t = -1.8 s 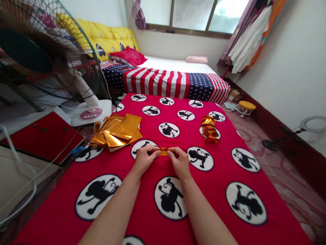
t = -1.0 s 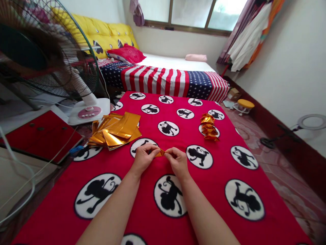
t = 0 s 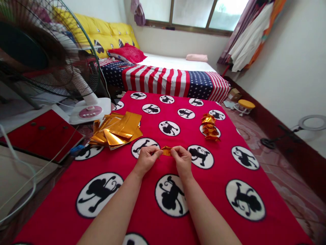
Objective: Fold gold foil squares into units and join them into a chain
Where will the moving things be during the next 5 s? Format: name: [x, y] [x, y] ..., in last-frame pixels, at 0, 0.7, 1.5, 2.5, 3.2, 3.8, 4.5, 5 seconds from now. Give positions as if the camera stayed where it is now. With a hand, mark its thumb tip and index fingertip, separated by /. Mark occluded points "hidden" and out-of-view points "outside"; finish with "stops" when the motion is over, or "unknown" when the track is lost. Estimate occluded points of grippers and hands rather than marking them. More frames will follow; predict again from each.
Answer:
left hand: [162, 150]/[160, 157] [163, 150]/[163, 152] [161, 148]/[158, 155] [162, 148]/[161, 154] [157, 144]/[160, 143] [161, 149]/[161, 149] [160, 147]/[162, 149] [159, 147]/[162, 145]
right hand: [172, 149]/[171, 153] [170, 150]/[170, 154] [171, 150]/[171, 153] [166, 151]/[167, 153] [167, 152]/[168, 157] [176, 146]/[172, 146] [172, 149]/[172, 147] [171, 150]/[170, 148]

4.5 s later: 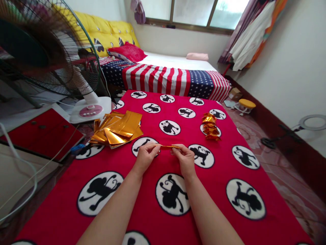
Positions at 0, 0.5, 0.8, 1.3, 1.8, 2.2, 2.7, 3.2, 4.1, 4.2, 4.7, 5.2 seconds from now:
left hand: [161, 146]/[162, 148] [160, 146]/[163, 144] [159, 147]/[163, 144] [160, 148]/[163, 146] [157, 150]/[160, 145] [157, 150]/[157, 152] [156, 150]/[156, 152] [158, 150]/[157, 154] stops
right hand: [173, 148]/[172, 146] [171, 150]/[171, 147] [171, 150]/[170, 148] [169, 152]/[169, 147] [174, 151]/[170, 150] [172, 151]/[169, 148] [172, 151]/[168, 150] [173, 151]/[168, 151] [172, 150]/[168, 152] [172, 150]/[168, 152] [173, 151]/[169, 154] [173, 151]/[170, 155]

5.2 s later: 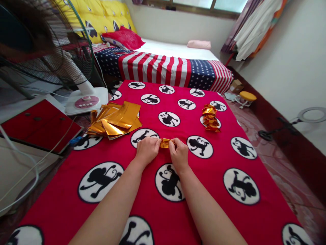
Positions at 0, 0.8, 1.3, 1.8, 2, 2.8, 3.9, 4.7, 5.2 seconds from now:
folded gold foil unit: [165, 144] [165, 144] [166, 143] [164, 143] [164, 143] [166, 142] [165, 140] [213, 131] [216, 130]
left hand: [160, 140]/[158, 146] [161, 140]/[159, 147] [160, 138]/[159, 146] [159, 137]/[159, 147] [159, 137]/[159, 146] [160, 137]/[159, 144] [158, 135]/[158, 143] [156, 134]/[158, 143] [155, 133]/[158, 143]
right hand: [172, 142]/[169, 146] [172, 140]/[170, 146] [172, 139]/[172, 147] [171, 140]/[171, 148] [171, 140]/[170, 147] [173, 139]/[171, 144] [173, 139]/[172, 141] [220, 133]/[218, 131] [223, 135]/[223, 131]

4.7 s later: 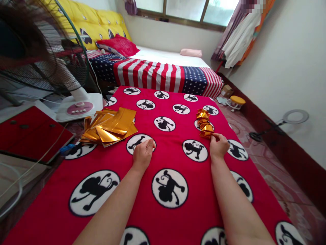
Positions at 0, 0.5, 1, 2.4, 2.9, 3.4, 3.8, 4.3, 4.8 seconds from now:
gold foil sheet with white back: [121, 120] [121, 120] [121, 120] [121, 120] [121, 121] [149, 131] [162, 134] [159, 142] [159, 140]
left hand: [152, 139]/[154, 148] [151, 139]/[154, 148] [151, 139]/[154, 148] [130, 134]/[131, 127] [120, 133]/[120, 127] [143, 130]/[143, 131] [159, 148]/[160, 141] [153, 146]/[157, 143] [155, 143]/[152, 146]
right hand: [213, 136]/[212, 134] [217, 138]/[216, 134] [204, 132]/[209, 127] [162, 146]/[164, 134] [164, 145]/[165, 135] [165, 146]/[171, 131] [173, 145]/[166, 138] [169, 149]/[163, 144] [166, 144]/[168, 146]

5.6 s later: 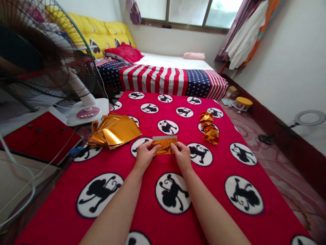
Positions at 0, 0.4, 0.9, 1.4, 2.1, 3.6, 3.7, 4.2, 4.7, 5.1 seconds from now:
gold foil sheet with white back: [165, 145] [164, 145] [165, 146] [164, 147] [165, 147] [164, 150] [164, 150] [162, 152] stops
left hand: [161, 146]/[160, 144] [161, 145]/[160, 144] [160, 144]/[160, 146] [159, 143]/[157, 150] [160, 145]/[158, 149] [156, 145]/[153, 153] [156, 146]/[153, 153] [155, 148]/[151, 151] [157, 150]/[154, 150] [160, 157]/[154, 150]
right hand: [172, 144]/[172, 150] [172, 144]/[172, 151] [172, 143]/[172, 149] [174, 143]/[176, 153] [175, 143]/[178, 153] [172, 145]/[173, 153] [171, 145]/[172, 153] [170, 148]/[172, 149] [169, 148]/[167, 149] [164, 155]/[168, 149]

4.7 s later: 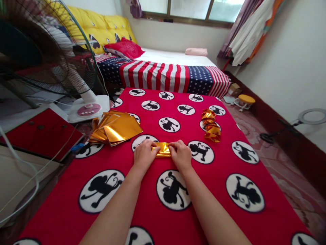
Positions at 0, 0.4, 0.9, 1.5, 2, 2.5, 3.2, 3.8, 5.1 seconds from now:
left hand: [158, 147]/[155, 147] [161, 154]/[155, 147] [155, 155]/[155, 148] [163, 155]/[156, 147] [158, 157]/[156, 148] [151, 155]/[156, 148] [149, 155]/[155, 148] [160, 152]/[154, 146] [161, 147]/[160, 143]
right hand: [170, 146]/[169, 146] [165, 153]/[169, 147] [172, 156]/[169, 147] [166, 155]/[169, 146] [170, 156]/[169, 147] [176, 158]/[169, 147] [181, 158]/[172, 148] [170, 151]/[175, 140] [176, 142]/[175, 145]

